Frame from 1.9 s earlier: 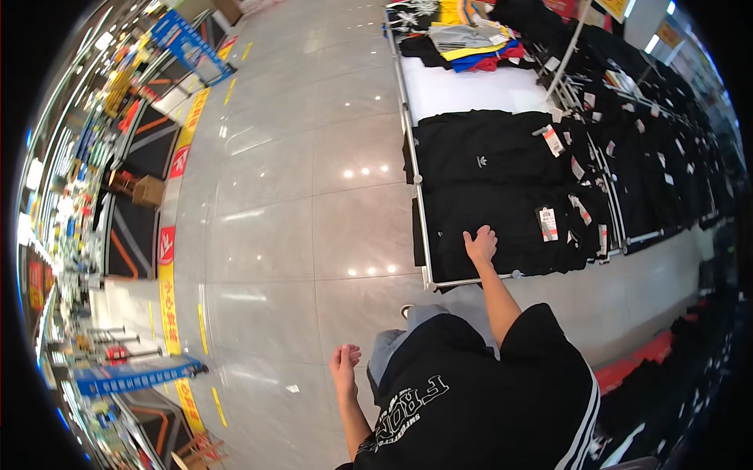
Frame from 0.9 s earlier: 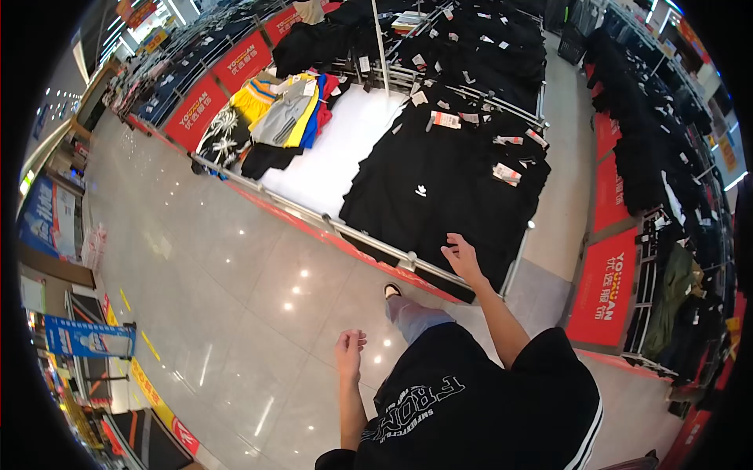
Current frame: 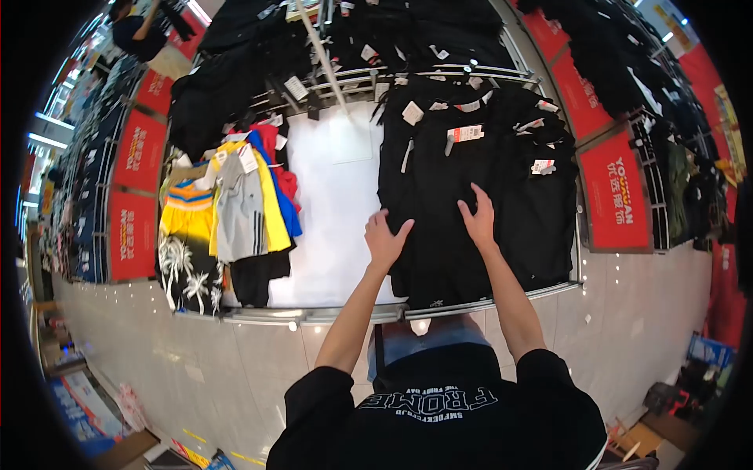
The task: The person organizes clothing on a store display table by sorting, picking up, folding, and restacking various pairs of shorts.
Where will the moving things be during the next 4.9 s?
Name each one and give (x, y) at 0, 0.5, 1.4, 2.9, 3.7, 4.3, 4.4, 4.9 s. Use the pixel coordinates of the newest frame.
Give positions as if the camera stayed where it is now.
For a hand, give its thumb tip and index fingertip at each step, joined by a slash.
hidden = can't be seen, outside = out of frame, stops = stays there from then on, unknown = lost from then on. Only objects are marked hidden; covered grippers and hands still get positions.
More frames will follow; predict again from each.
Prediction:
stack of gray, yellow, blue and red shorts: (247, 206) (247, 206) (247, 206) (275, 235) (276, 245) stops
bunch of black shorts with trefoil logo: (435, 211) (433, 212) (412, 208) stops
left hand: (409, 220)/(386, 212) (402, 188)/(379, 178) (253, 235)/(243, 233) (265, 274)/(256, 280) (243, 243)/(233, 248) (244, 238)/(242, 236) (253, 257)/(247, 256) (267, 267)/(252, 266)
right hand: (461, 203)/(473, 183) (418, 192)/(437, 172) (375, 161)/(387, 164) (313, 260)/(319, 250) (320, 275)/(329, 262) (309, 270)/(335, 250) (303, 258)/(321, 235) (260, 221)/(250, 191)

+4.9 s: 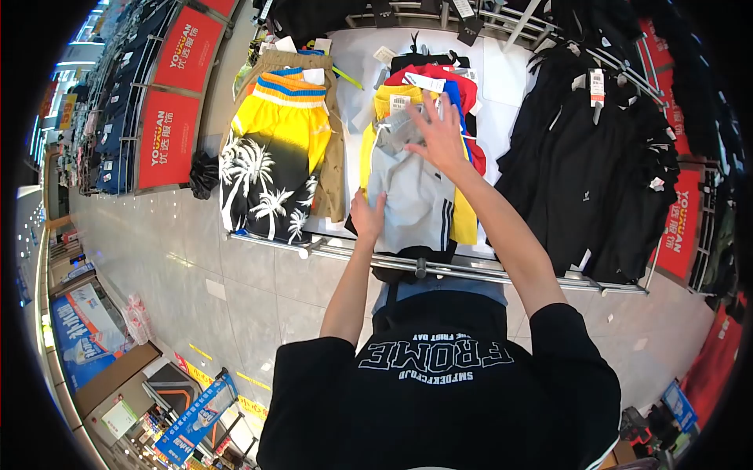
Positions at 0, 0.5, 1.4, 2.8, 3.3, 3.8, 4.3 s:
stack of gray, yellow, blue and red shorts: (415, 174) (418, 154) (360, 126) (368, 135) (381, 144) (388, 144) (388, 144)
left hand: (387, 195)/(361, 190) (389, 184)/(365, 176) (282, 166)/(257, 158) (368, 221)/(356, 215) (373, 202)/(376, 205) (477, 225)/(464, 212) (557, 215)/(552, 207)
right hand: (412, 141)/(416, 101) (442, 104)/(471, 83) (408, 163)/(442, 136) (406, 164)/(430, 163) (448, 190)/(476, 184) (554, 243)/(566, 241) (575, 242)/(588, 238)

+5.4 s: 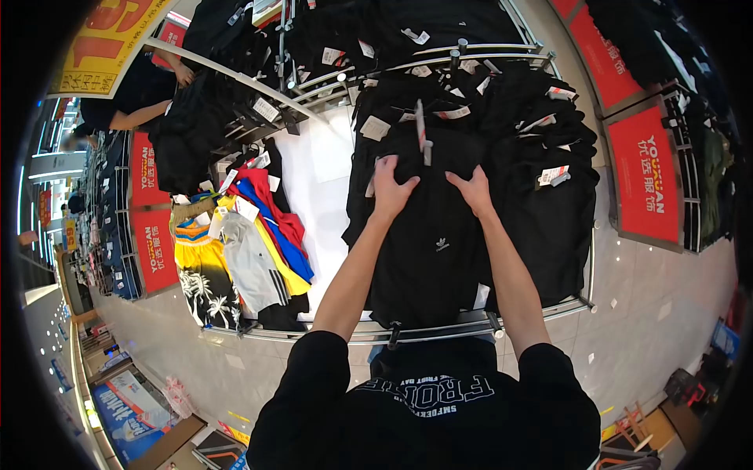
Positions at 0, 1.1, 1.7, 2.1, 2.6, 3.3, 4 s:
bunch of black shorts with trefoil logo: (426, 229) (447, 248) (405, 366) (349, 373) (304, 394) (301, 325) (312, 228)
left hand: (419, 180)/(396, 156) (434, 256)/(427, 229) (382, 345)/(373, 325) (310, 341)/(297, 321) (266, 319)/(249, 296) (287, 293)/(267, 275) (255, 187)/(245, 182)
right hand: (448, 174)/(461, 161) (457, 243)/(474, 215) (419, 343)/(405, 320) (422, 392)/(362, 313) (339, 449)/(302, 404) (318, 349)/(320, 321) (294, 170)/(309, 151)

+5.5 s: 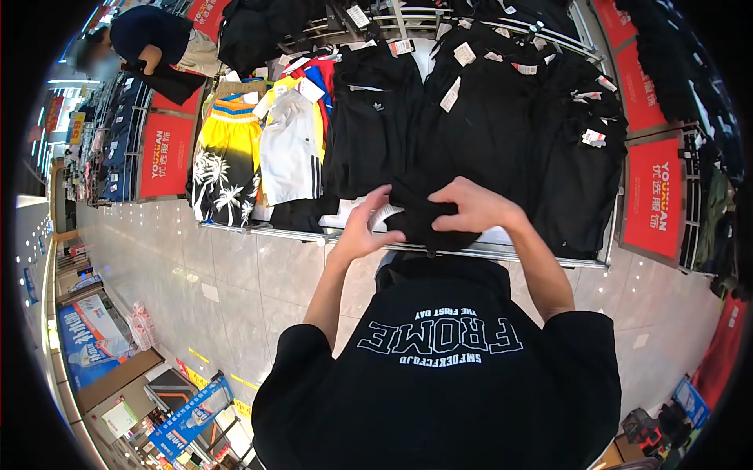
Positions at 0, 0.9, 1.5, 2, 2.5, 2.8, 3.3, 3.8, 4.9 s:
black shorts with small white hem logo: (426, 215) (361, 112) (371, 114) (377, 136) (383, 134) (389, 123) (381, 117) stops
bunch of black shorts with white logo and price tags: (576, 188) (576, 188) (576, 188) (576, 188) (576, 188) (576, 188) (576, 188) (579, 196) (608, 204)
left hand: (404, 236)/(390, 186) (305, 24)/(290, 11) (387, 163)/(374, 146) (372, 177)/(358, 167) (406, 93)/(383, 67) (414, 82)/(393, 55) (389, 189)/(382, 177) (406, 214)/(399, 208) (487, 181)/(484, 166)
right hand: (439, 224)/(446, 213) (378, 20)/(384, 2) (397, 110)/(406, 87) (409, 125)/(415, 111) (439, 159)/(442, 140) (487, 187)/(491, 171) (549, 183)/(573, 180) (572, 129)/(604, 141) (654, 199)/(652, 194)

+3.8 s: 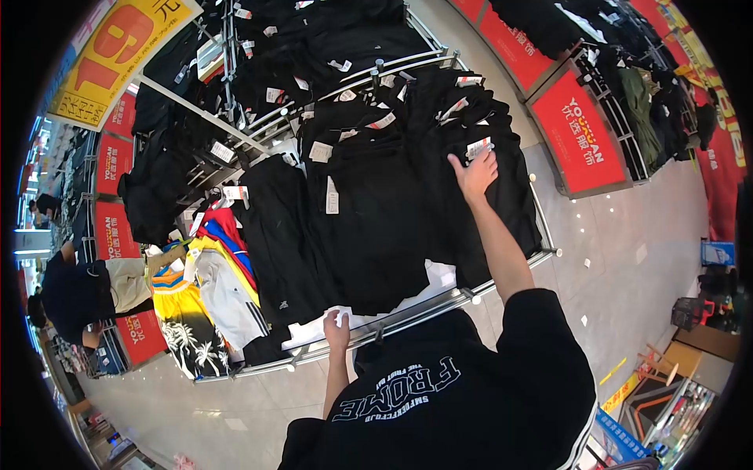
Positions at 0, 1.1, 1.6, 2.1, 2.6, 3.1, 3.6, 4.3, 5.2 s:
bunch of black shorts with white logo and price tags: (492, 209) (515, 214) (420, 316) (337, 337) (291, 359) (265, 259) (284, 249) (295, 255) (282, 259)
left hand: (344, 314)/(337, 311) (376, 281)/(370, 267) (429, 374)/(416, 325) (368, 403)/(325, 367) (251, 367)/(244, 358) (189, 244)/(189, 243) (283, 311)/(272, 325) (286, 317)/(271, 328) (372, 262)/(366, 259)
right hand: (451, 156)/(488, 146) (557, 191)/(554, 183) (499, 438)/(420, 353) unknown

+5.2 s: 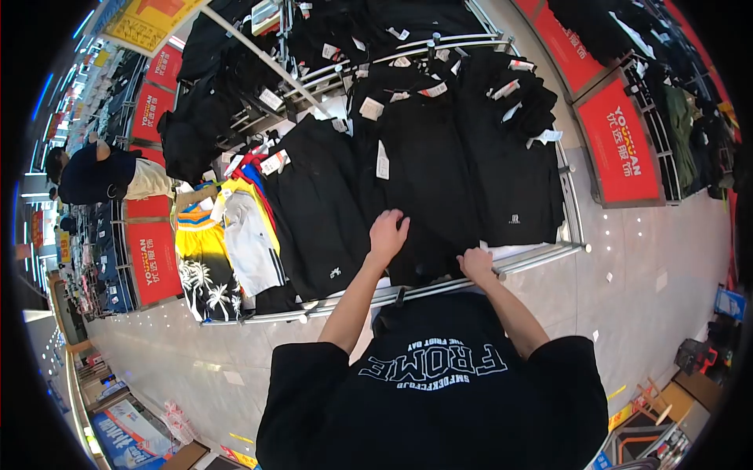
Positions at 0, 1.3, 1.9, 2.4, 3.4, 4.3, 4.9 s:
black shorts with square white logo: (518, 182) (518, 182) (520, 162) (519, 163) (514, 167) (511, 166) (506, 161)
left hand: (407, 220)/(402, 217) (449, 197)/(440, 181) (436, 249)/(429, 235) (433, 247)/(428, 237) (434, 246)/(428, 237) (421, 150)/(412, 140) (414, 109)/(390, 99)
right hand: (456, 256)/(468, 260) (534, 95)/(531, 101) (501, 79)/(510, 73) (496, 97)/(520, 83) (519, 96)/(527, 86) (495, 99)/(510, 91) (493, 99)/(510, 92)

